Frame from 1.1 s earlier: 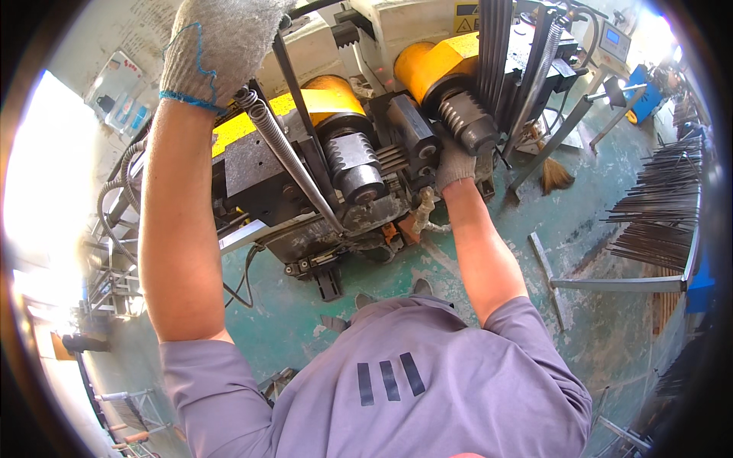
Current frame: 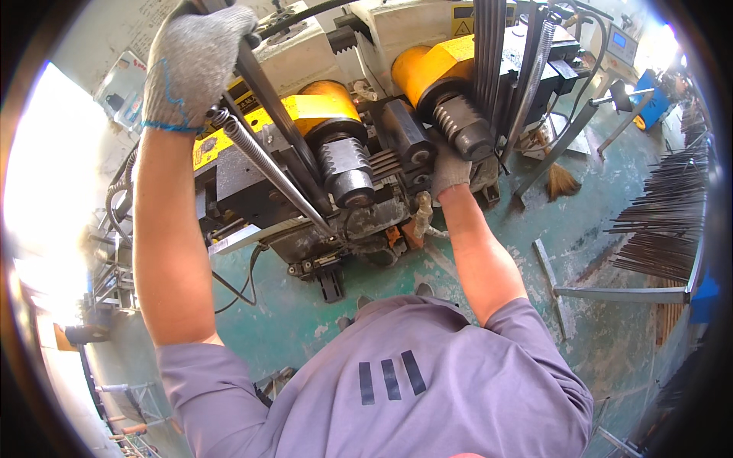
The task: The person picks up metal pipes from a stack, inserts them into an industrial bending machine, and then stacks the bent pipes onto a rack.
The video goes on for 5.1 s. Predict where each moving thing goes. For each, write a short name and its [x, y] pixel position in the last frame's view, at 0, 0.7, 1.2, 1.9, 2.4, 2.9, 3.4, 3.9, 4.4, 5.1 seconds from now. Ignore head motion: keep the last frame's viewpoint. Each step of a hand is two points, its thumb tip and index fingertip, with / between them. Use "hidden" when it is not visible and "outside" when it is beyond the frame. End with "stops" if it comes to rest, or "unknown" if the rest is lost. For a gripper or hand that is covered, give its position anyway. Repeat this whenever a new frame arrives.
bundle of U-shaped bent metal pipes: [387, 164] [398, 171] [403, 168] [492, 245] [671, 341] [685, 279] hidden hidden hidden hidden
left hand: [240, 27]/[246, 21] [244, 36]/[239, 23] [253, 37]/[242, 25] [200, 212]/[198, 184] [539, 324]/[544, 306] [607, 306]/[604, 297] [512, 367]/[507, 362] outside outside outside
right hand: [433, 132]/[440, 124] [423, 146]/[426, 141] [422, 148]/[424, 141] [490, 207]/[490, 202] [678, 319]/[676, 321] [692, 263]/[689, 270] [592, 308]/[596, 303] [429, 341]/[427, 327] [293, 432]/[277, 421] [285, 436]/[283, 428]

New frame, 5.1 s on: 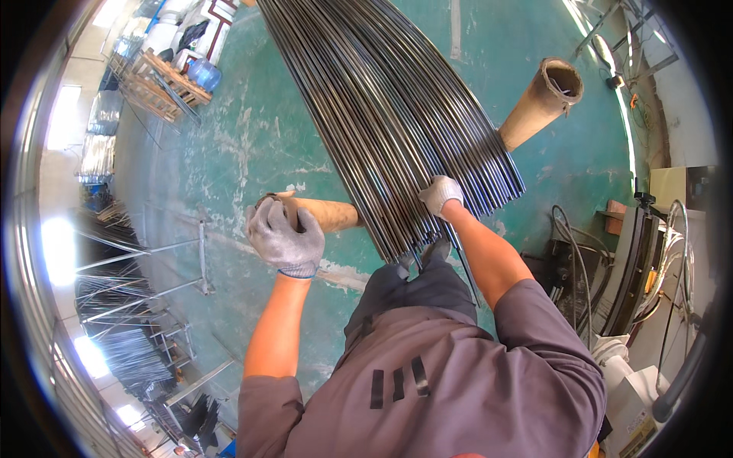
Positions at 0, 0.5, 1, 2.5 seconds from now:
bundle of straight metal pipes: [395, 132] [414, 160] [425, 285] [582, 422]
left hand: [296, 208]/[282, 202] [394, 262]/[394, 249] [419, 218]/[424, 226] [649, 339]/[646, 345]
right hand: [424, 193]/[433, 187] [455, 259]/[466, 261] [450, 404]/[453, 405] outside

